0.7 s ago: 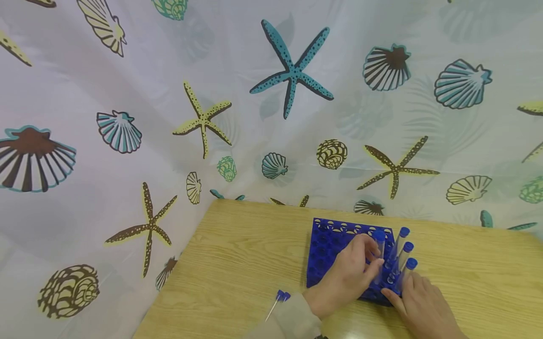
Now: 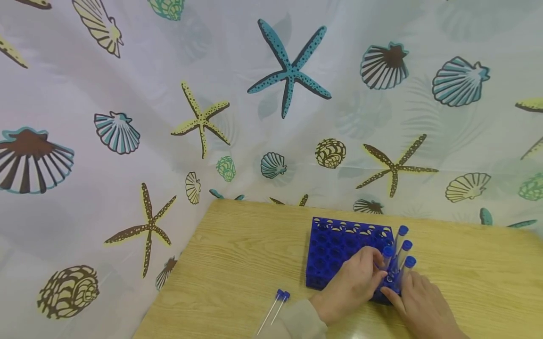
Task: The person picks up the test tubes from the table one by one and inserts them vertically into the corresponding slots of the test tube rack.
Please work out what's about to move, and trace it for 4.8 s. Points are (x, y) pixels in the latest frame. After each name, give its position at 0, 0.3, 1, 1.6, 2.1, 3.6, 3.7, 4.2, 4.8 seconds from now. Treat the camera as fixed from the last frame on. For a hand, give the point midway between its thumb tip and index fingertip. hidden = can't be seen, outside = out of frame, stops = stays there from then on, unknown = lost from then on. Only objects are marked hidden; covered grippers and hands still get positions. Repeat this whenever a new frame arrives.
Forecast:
left hand: (380, 261) (379, 265) (377, 263) (361, 264) (329, 263) (270, 291) (269, 294) (267, 308) (268, 310)

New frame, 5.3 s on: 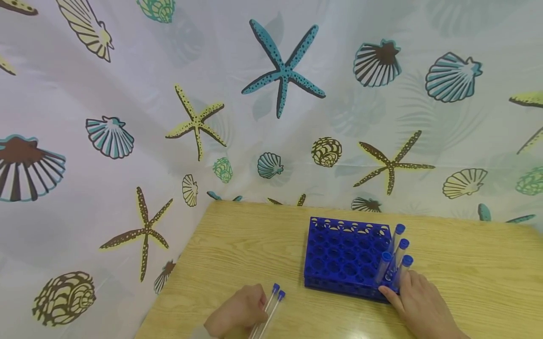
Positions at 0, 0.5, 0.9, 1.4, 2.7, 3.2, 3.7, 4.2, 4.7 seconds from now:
clear test tube with blue cap: (265, 310) (278, 292) (299, 288) (321, 274) (368, 245) (376, 244) (377, 252) stops
left hand: (265, 306) (279, 290) (304, 274) (325, 262) (366, 239) (372, 239) (373, 248) (372, 250) (367, 250)

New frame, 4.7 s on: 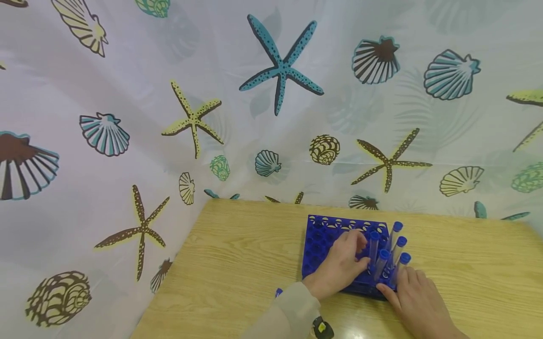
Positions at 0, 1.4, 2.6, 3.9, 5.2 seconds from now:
clear test tube with blue cap: (277, 295) (277, 295) (277, 315) (276, 298) (341, 244)
left hand: (364, 248) (296, 267) (269, 316) (274, 288) (331, 234)

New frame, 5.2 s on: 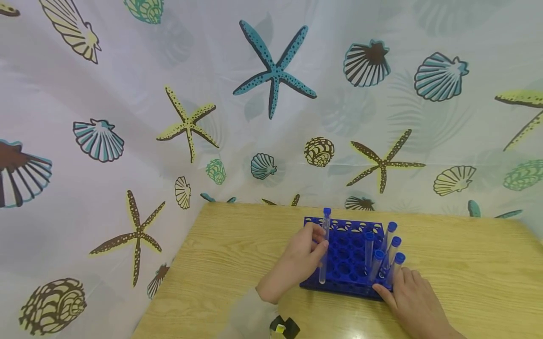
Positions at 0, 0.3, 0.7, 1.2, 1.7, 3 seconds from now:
clear test tube with blue cap: (325, 246) (340, 234) (351, 226) (362, 226) (365, 229) (368, 234)
left hand: (326, 235) (339, 227) (349, 222) (360, 223) (361, 229) (365, 235)

